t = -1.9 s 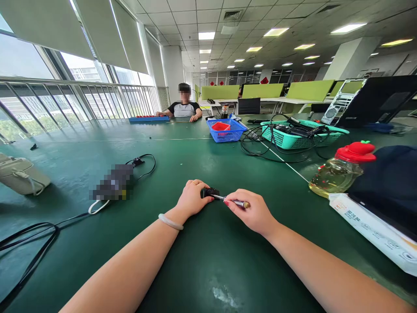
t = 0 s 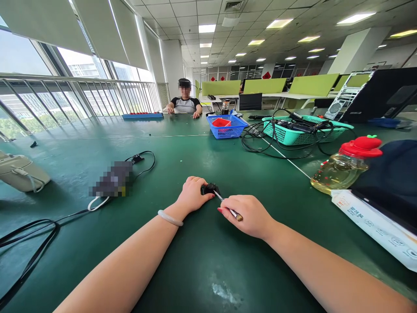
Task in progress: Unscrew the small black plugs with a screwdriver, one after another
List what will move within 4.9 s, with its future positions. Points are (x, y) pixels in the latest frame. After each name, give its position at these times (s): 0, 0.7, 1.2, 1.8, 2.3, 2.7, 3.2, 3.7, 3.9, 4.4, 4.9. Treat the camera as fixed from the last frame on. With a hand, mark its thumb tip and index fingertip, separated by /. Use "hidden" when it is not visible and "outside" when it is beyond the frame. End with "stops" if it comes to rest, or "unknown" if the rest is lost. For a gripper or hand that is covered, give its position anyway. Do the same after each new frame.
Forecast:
clear-handled screwdriver: (229, 207) (231, 203) (239, 187) (241, 184) (241, 185) (241, 185) (242, 185) (240, 192) (244, 184) (237, 190) (243, 185)
small black plug: (209, 189) (209, 189) (211, 190) (214, 196) (215, 196) (214, 195) (214, 195) (213, 193) stops
left hand: (212, 195)/(208, 189) (212, 195)/(209, 188) (213, 196)/(211, 188) (217, 203)/(216, 195) (217, 202)/(215, 194) (217, 201)/(215, 193) (217, 202)/(215, 192) (215, 197)/(214, 190) stops
right hand: (221, 207)/(225, 215) (223, 202)/(227, 212) (236, 179)/(234, 187) (243, 176)/(244, 182) (242, 177)/(243, 182) (243, 177)/(244, 182) (244, 177)/(245, 182) (242, 176)/(245, 186) (246, 174)/(246, 184) (232, 188)/(233, 195) (241, 180)/(239, 186)

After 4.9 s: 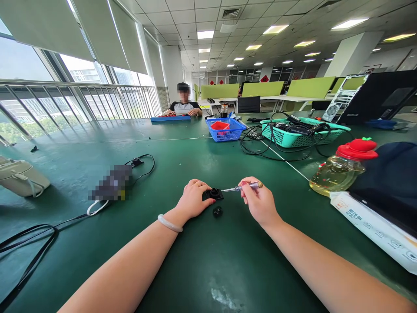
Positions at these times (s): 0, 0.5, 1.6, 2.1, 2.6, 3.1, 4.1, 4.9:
clear-handled screwdriver: (241, 188) (239, 189) (237, 190) (248, 182) (247, 183) (249, 183) (246, 185) (245, 185)
small black plug: (213, 194) (214, 195) (214, 195) (217, 195) (217, 196) (184, 203) (108, 221) (108, 221)
left hand: (214, 200)/(213, 191) (214, 201)/(215, 191) (214, 201)/(215, 191) (209, 189)/(212, 179) (215, 195)/(217, 190) (229, 217)/(234, 208) (83, 238)/(94, 226) (80, 230)/(84, 225)
right hand: (239, 183)/(238, 189) (237, 184)/(236, 190) (235, 184)/(233, 191) (251, 174)/(247, 182) (251, 174)/(248, 181) (254, 172)/(251, 180) (249, 175)/(246, 183) (248, 175)/(245, 183)

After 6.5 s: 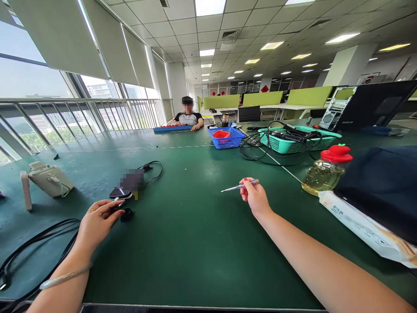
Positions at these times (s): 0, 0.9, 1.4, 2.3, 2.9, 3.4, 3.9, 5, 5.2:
left hand: (122, 209)/(121, 202) (125, 210)/(126, 206) (123, 213)/(133, 205) (122, 216)/(132, 202) (121, 214)/(131, 201) (115, 208)/(117, 198) (112, 214)/(110, 208) (132, 210)/(131, 205) (131, 208)/(130, 203)

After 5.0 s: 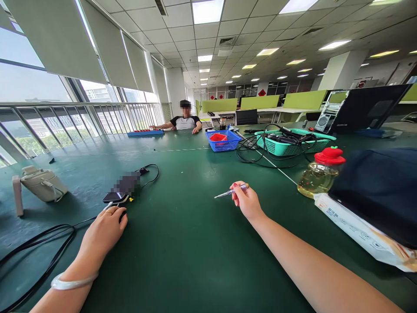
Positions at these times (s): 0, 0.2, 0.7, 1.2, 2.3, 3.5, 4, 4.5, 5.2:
clear-handled screwdriver: (232, 191) (232, 191) (232, 191) (230, 192) (222, 205) (218, 213) stops
small black plug: hidden hidden hidden (176, 213) (205, 201) stops
left hand: (126, 214)/(126, 209) (125, 213)/(125, 208) (125, 215)/(123, 214) (176, 215)/(182, 211) (205, 204)/(210, 195) (205, 204)/(210, 191) (206, 202)/(211, 194) (204, 203)/(210, 194) (208, 205)/(210, 196)
right hand: (232, 183)/(231, 190) (232, 183)/(231, 190) (232, 183)/(231, 190) (228, 186)/(227, 193) (216, 200)/(219, 211) (212, 213)/(211, 216) (213, 216)/(210, 221) (213, 215)/(211, 219) (214, 213)/(211, 218)

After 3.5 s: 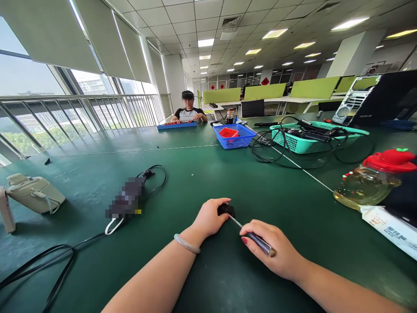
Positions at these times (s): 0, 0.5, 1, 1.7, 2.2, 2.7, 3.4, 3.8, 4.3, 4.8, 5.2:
clear-handled screwdriver: (251, 235) (248, 237) (249, 236) (252, 235) (247, 242) (253, 235) (257, 221) (257, 226) (257, 222) (261, 213) (260, 209)
black plug insert: hidden hidden hidden hidden hidden hidden hidden hidden hidden (234, 202) (253, 196)
right hand: (244, 235)/(241, 238) (244, 238)/(239, 243) (245, 237)/(241, 241) (246, 235)/(241, 239) (240, 250)/(235, 248) (242, 237)/(244, 242) (251, 218)/(245, 224) (250, 223)/(245, 230) (251, 221)/(245, 227) (255, 210)/(248, 214) (257, 210)/(247, 206)

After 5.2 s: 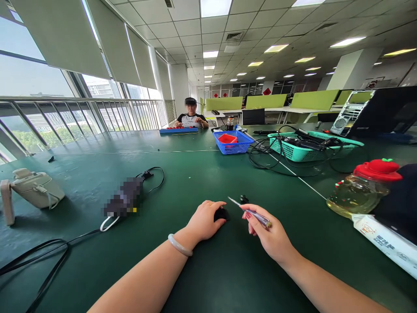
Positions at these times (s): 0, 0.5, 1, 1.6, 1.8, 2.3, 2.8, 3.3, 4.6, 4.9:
clear-handled screwdriver: (251, 212) (251, 217) (249, 215) (253, 216) (252, 217) (250, 225) (247, 232) (253, 224) (263, 204) (269, 206)
small black plug: (221, 214) (222, 214) (222, 215) (223, 216) (223, 216) (224, 217) (228, 220) (225, 219) (223, 214) (227, 218)
black plug insert: (244, 199) (244, 199) (244, 199) (244, 199) (244, 199) (244, 199) (244, 199) (244, 199) (241, 204) (238, 217)
left hand: (224, 221)/(227, 205) (224, 222)/(229, 206) (224, 224)/(230, 207) (226, 223)/(230, 209) (225, 225)/(230, 209) (225, 224)/(229, 209) (229, 229)/(235, 213) (228, 228)/(233, 212) (228, 216)/(227, 205) (232, 226)/(234, 211)
right hand: (247, 212)/(240, 209) (246, 211)/(240, 219) (245, 211)/(238, 215) (248, 208)/(243, 218) (246, 210)/(242, 220) (245, 219)/(240, 227) (240, 229)/(236, 237) (248, 219)/(241, 228) (259, 196)/(255, 202) (265, 195)/(261, 208)

